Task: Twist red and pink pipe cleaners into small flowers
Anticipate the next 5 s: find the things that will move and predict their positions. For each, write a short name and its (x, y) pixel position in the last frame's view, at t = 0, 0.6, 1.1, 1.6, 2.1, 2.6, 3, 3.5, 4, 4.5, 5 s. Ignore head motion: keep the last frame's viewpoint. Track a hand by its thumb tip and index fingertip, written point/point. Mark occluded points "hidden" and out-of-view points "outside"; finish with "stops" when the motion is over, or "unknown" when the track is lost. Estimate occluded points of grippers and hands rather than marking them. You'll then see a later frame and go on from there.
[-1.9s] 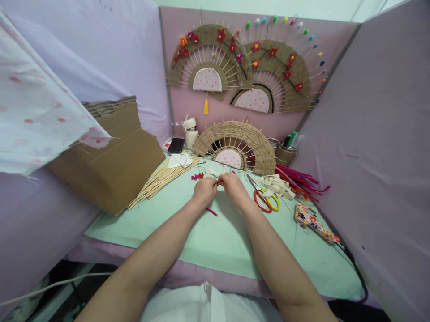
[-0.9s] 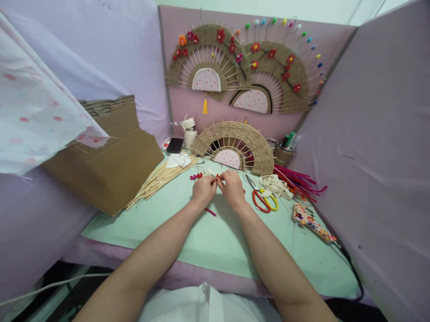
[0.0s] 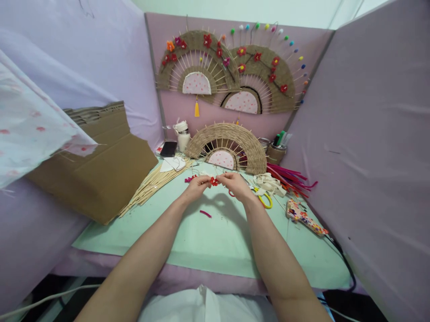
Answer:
left hand: (211, 183)/(214, 186) (212, 182)/(211, 187) (210, 177)/(211, 182) (209, 177)/(212, 180) (210, 177)/(213, 177) (211, 178)/(214, 179) (210, 177)/(212, 178) (209, 176)/(211, 176) (209, 175)/(211, 170) (212, 177)/(212, 176) (212, 177)/(211, 176)

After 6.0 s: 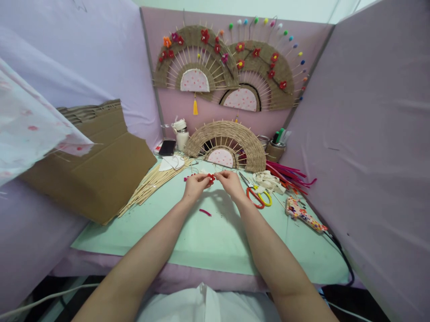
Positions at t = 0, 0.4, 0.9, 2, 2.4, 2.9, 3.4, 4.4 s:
red pipe cleaner flower: (212, 178) (212, 180) (213, 178) (208, 174) stops
left hand: (212, 177)/(212, 177) (213, 179)/(213, 179) (212, 181)/(216, 179) (209, 175)/(210, 178) (205, 172)/(206, 172) stops

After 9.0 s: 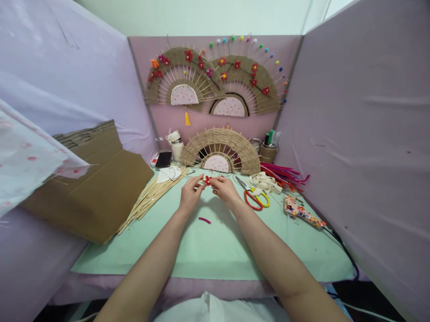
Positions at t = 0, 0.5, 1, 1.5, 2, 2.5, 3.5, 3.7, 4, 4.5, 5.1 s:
left hand: (204, 184)/(205, 176) (205, 183)/(207, 183) (204, 183)/(206, 184) (207, 183)/(207, 184) (205, 184)/(206, 175) (204, 182)/(206, 183) (204, 184)/(206, 185) (204, 184)/(206, 185) (204, 184)/(206, 186) (203, 181)/(203, 183) (202, 187)/(207, 189)

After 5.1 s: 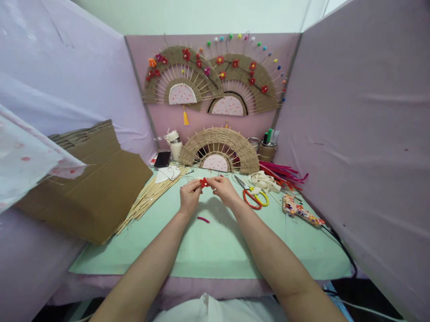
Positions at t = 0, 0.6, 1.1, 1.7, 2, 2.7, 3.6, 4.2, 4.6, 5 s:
left hand: (200, 186)/(206, 189) (202, 182)/(203, 186) (204, 182)/(206, 185) (206, 182)/(206, 184) (206, 183)/(207, 182) (203, 182)/(204, 182) (203, 182)/(205, 185) (206, 182)/(204, 179) stops

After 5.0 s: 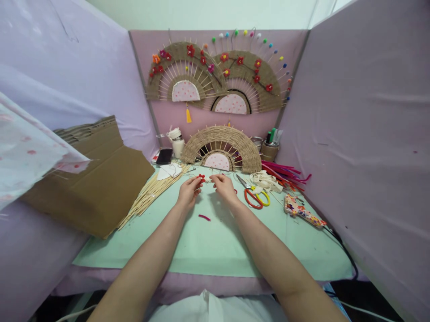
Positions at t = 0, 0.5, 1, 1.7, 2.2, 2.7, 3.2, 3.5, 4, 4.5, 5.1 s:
red pipe cleaner flower: (202, 178) (205, 180) (205, 179) (208, 181) (207, 182) (207, 183) (210, 180) (207, 181) (205, 181) (207, 184) (205, 181)
left hand: (202, 178)/(202, 178) (204, 179)/(205, 179) (207, 181)/(207, 180) (206, 183)/(209, 182) (204, 185)/(208, 184) (203, 187)/(207, 186) (192, 180)/(193, 177) (204, 182)/(205, 180) (207, 183)/(207, 183) stops

